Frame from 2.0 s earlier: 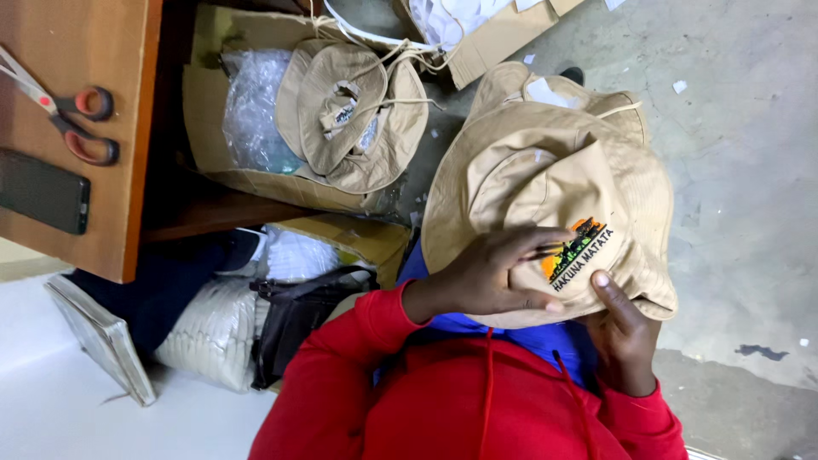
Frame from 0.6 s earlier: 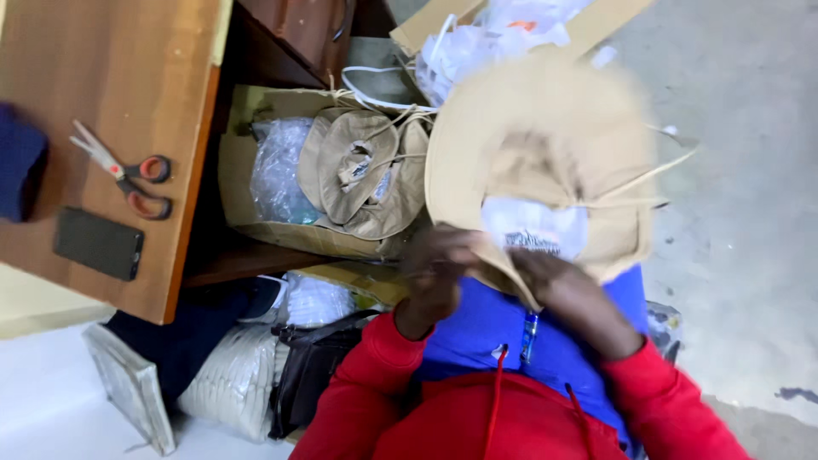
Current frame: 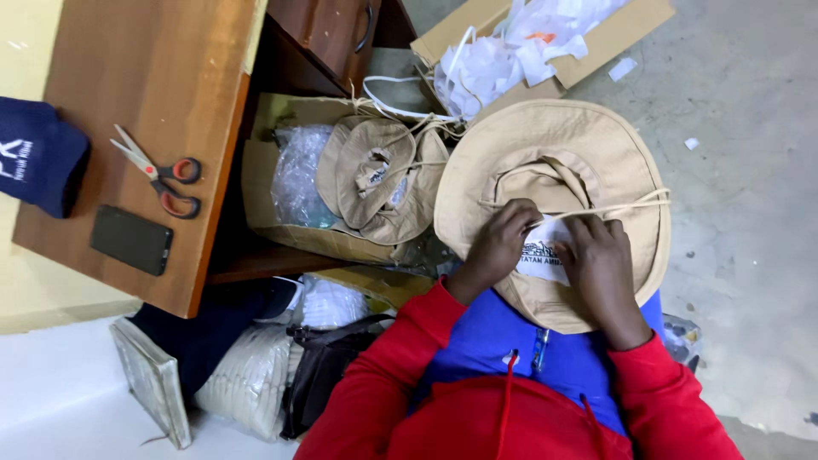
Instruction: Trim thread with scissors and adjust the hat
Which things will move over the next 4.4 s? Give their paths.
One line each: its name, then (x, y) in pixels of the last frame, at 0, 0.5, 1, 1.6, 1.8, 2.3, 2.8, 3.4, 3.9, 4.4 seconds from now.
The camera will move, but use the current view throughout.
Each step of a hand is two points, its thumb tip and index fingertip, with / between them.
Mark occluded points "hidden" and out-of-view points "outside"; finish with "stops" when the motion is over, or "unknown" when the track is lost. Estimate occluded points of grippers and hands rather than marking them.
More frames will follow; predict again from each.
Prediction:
khaki embroidered bucket hat: (552, 211) (553, 209) (554, 211) (575, 195) (561, 205) (570, 199) stops
white embroidery backing paper: (543, 249) (548, 253) (555, 253) (566, 242) (552, 252) (570, 254) (575, 248) (579, 248) (571, 255) (553, 253)
left hand: (528, 224)/(543, 218) (548, 237)/(557, 226) (553, 224)/(547, 228) (444, 185)/(454, 202) (492, 202)/(486, 193) (565, 234)/(555, 222) (558, 235)/(550, 215) (559, 228)/(545, 221) (559, 227)/(547, 222) (549, 217)/(557, 210)
right hand: (563, 249)/(570, 227) (556, 244)/(557, 235) (567, 226)/(563, 234) (604, 216)/(596, 220) (569, 224)/(569, 223) (629, 214)/(615, 220) (646, 244)/(629, 227) (634, 220)/(626, 220) (610, 265)/(621, 280) (596, 278)/(578, 246)

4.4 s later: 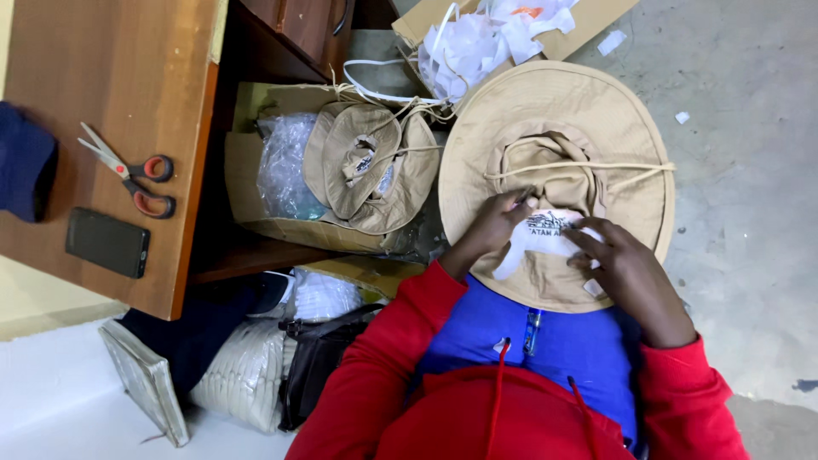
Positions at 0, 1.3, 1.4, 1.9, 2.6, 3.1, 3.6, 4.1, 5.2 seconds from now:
khaki embroidered bucket hat: (557, 184) (559, 188) (560, 190) (563, 189) (560, 183) (571, 194) (567, 197) (579, 201) (573, 200)
white embroidery backing paper: (542, 238) (549, 243) (550, 242) (545, 251) (568, 250) (510, 252) (545, 252) (451, 227) (548, 276)
left hand: (536, 201)/(545, 193) (559, 227)/(553, 229) (554, 217)/(550, 217) (561, 233)/(555, 231) (554, 253)/(553, 238) (531, 227)/(525, 218) (554, 247)/(552, 247) (445, 186)/(447, 194) (566, 248)/(557, 249)
right hand: (585, 261)/(567, 230) (586, 220)/(579, 224) (586, 219)/(578, 223) (558, 254)/(564, 224) (559, 260)/(560, 250) (550, 265)/(553, 256) (551, 259)/(549, 253) (572, 253)/(576, 248) (592, 241)/(589, 246)

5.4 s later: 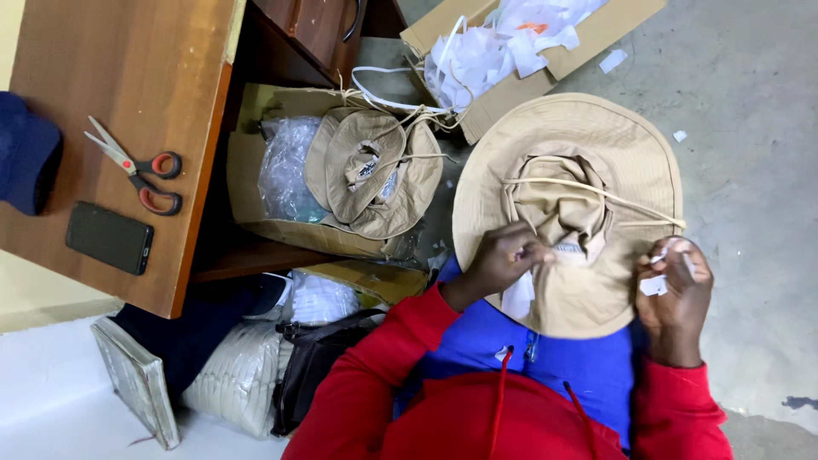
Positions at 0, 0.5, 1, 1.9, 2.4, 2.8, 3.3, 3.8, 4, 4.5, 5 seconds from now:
khaki embroidered bucket hat: (567, 213) (572, 207) (572, 207) (532, 187) (559, 201) (565, 203) (578, 217) (630, 216) (643, 206) (635, 235) (654, 239)
small pink thread snips: hidden hidden (544, 237) (520, 219) (506, 83) (515, 99) (530, 127) (557, 175) (596, 226) (596, 248) (596, 272)
white embroidery backing paper: (519, 294) (593, 232) (607, 225) outside hidden hidden hidden hidden hidden hidden hidden
left hand: (555, 257)/(544, 254) (554, 207)/(564, 195) (574, 215)/(597, 197) (545, 209)/(566, 205) (513, 53)/(507, 32) (517, 16)/(514, 17) (492, 188)/(496, 177) (605, 167)/(616, 157) (606, 165)/(635, 165) (603, 264)/(584, 263) (591, 265)/(581, 214)
right hand: (661, 251)/(669, 252) (571, 247)/(578, 230) (598, 217)/(596, 202) outside (588, 147)/(588, 117) (607, 165)/(599, 159) (562, 262)/(559, 236) (534, 341)/(593, 248) (585, 298)/(596, 268) (635, 292)/(648, 246) (690, 274)/(646, 240)

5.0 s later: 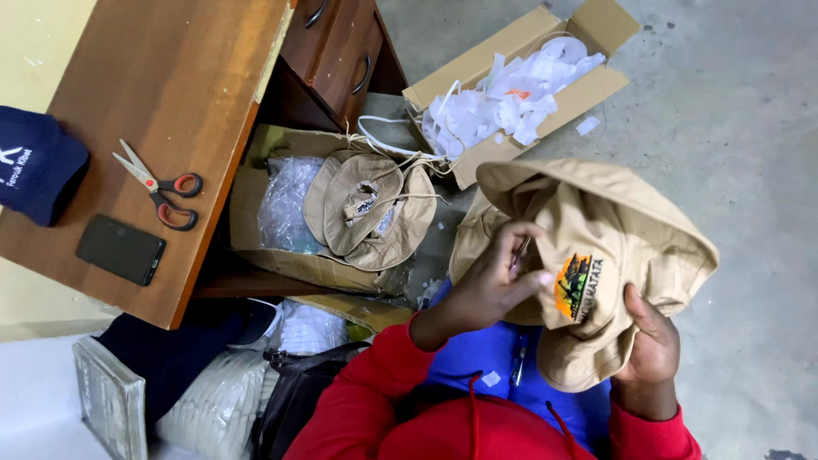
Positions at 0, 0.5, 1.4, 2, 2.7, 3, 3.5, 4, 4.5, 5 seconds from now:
small pink thread snips: (551, 285) (549, 306) (562, 305) (567, 308) (572, 304) stops
left hand: (546, 278)/(538, 236) (567, 315)/(576, 262) (568, 315)/(577, 283) (563, 308)/(580, 285) (570, 316)/(579, 289) (573, 317)/(582, 288) (568, 320)/(583, 289) (569, 322)/(582, 290) (550, 308)/(580, 296) (563, 313)/(587, 297)
right hand: (631, 292)/(596, 265) (628, 303)/(619, 254) (629, 315)/(602, 271) (634, 317)/(624, 263) (618, 311)/(635, 256) (621, 308)/(627, 258) (620, 310)/(620, 259) (618, 309)/(619, 257) (620, 309)/(606, 257) (622, 309)/(619, 255)

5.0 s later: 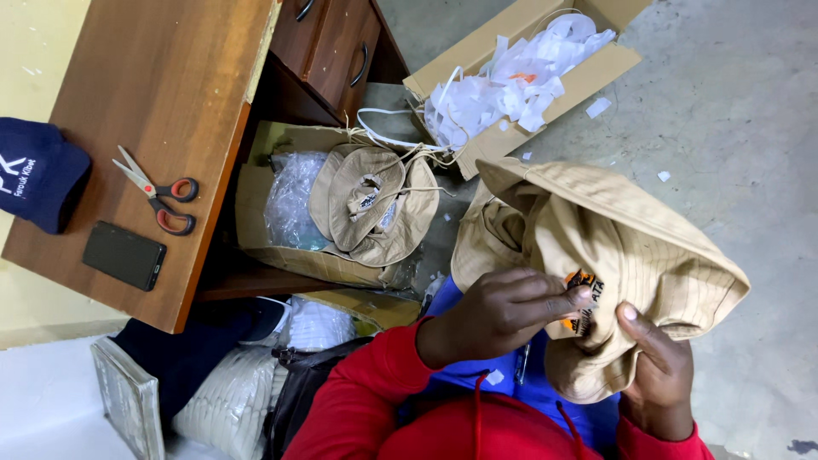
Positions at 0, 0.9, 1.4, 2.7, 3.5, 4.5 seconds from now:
khaki embroidered bucket hat: (613, 268) (619, 265) (608, 268) (356, 196) stops
khaki embroidered bucket hat: (487, 239) (487, 239) (487, 239) (539, 185) (543, 263) (545, 282)
small pink thread snips: (574, 309) (524, 284) (546, 324) hidden hidden (511, 268)
left hand: (561, 314)/(586, 297) (539, 293)/(555, 271) (553, 321)/(554, 299) (488, 210)/(499, 211) (426, 189)/(439, 189) (519, 278)/(526, 253)
right hand: (624, 308)/(623, 249) (682, 299)/(641, 250) (631, 311)/(631, 270) (653, 264)/(640, 267) (625, 244)/(639, 189) (627, 260)/(624, 255)

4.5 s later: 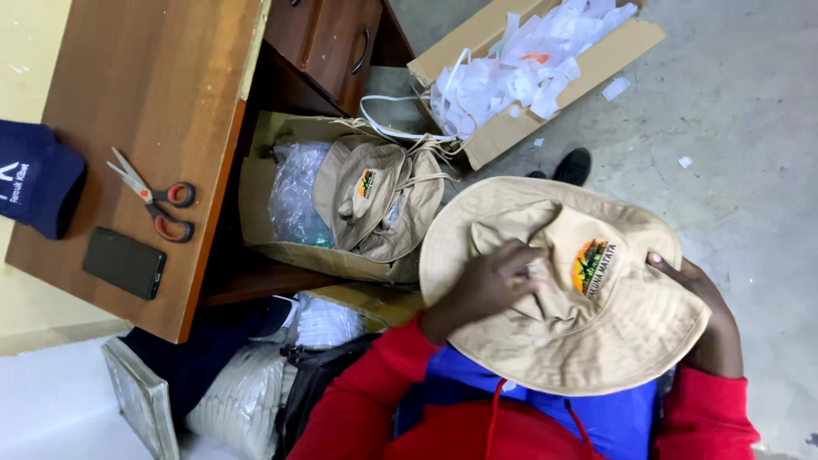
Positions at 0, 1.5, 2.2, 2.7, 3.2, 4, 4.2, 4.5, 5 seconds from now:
khaki embroidered bucket hat: (562, 284) (564, 260) stops
small pink thread snips: (527, 271) (594, 250) (581, 248) (575, 239) (574, 259) (566, 269) (568, 271) (567, 272) (546, 238)
left hand: (535, 281)/(542, 254) (589, 256)/(604, 242) (576, 257)/(588, 233) (586, 253)/(589, 226) (591, 271)/(589, 273) (560, 277)/(570, 261) (564, 277)/(572, 262) (565, 276)/(573, 266) (556, 242)/(554, 229)
right hand: (651, 260)/(648, 253) (631, 237)/(619, 246) (634, 230)/(627, 241) (646, 249)/(634, 250) (591, 273)/(588, 265) (608, 257)/(609, 258) (610, 256)/(611, 258) (611, 255)/(612, 255) (586, 256)/(594, 240)

